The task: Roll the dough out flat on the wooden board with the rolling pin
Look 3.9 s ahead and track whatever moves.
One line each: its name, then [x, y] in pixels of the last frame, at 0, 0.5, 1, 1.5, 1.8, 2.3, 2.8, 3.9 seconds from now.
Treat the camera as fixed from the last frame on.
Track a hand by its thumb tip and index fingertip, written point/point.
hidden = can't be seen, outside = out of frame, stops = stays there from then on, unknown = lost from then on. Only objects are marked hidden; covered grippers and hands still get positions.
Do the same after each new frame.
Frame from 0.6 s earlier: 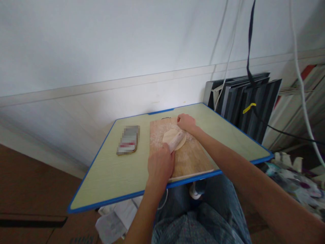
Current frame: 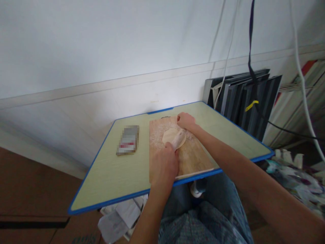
right hand: [180, 123]/[177, 122] [187, 124]/[184, 124] [190, 126]/[187, 125] [185, 123]/[182, 123] [185, 121]/[182, 122] [181, 124]/[177, 123] [172, 125]/[174, 125] [166, 121]/[170, 121]

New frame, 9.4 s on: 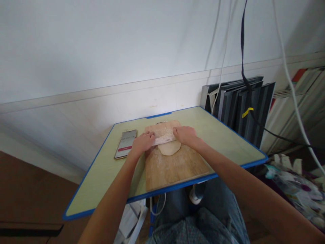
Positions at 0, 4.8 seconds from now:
wooden rolling pin: [164, 139] [166, 148]
right hand: [174, 129]/[176, 132] [174, 156]/[172, 149]

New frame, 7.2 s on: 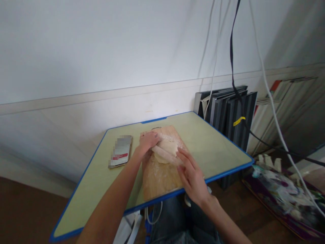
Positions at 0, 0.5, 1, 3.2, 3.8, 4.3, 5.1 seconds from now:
wooden rolling pin: [166, 155] [167, 157] [169, 157] [164, 140] [164, 140] [164, 141] [163, 138]
left hand: [157, 137]/[158, 139] [158, 136]/[158, 137] [157, 137]/[157, 138] [151, 138]/[149, 143] [151, 138]/[148, 143] [152, 140]/[149, 144] [150, 137]/[147, 139]
right hand: [184, 167]/[178, 158] [194, 196]/[190, 198] [194, 189]/[186, 183] [174, 132]/[176, 134] [173, 132]/[175, 135] [175, 134]/[176, 135] [171, 131]/[173, 133]

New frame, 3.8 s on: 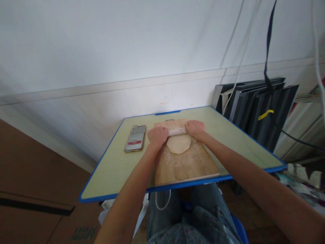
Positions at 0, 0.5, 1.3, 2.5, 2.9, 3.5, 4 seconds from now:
left hand: [163, 127]/[161, 132] [164, 129]/[161, 133] [163, 126]/[160, 128] [169, 125]/[165, 129] [171, 123]/[168, 127] stops
right hand: [187, 124]/[188, 127] [188, 125]/[189, 128] [185, 123]/[186, 126] [192, 131]/[195, 136] [192, 127]/[193, 130] stops

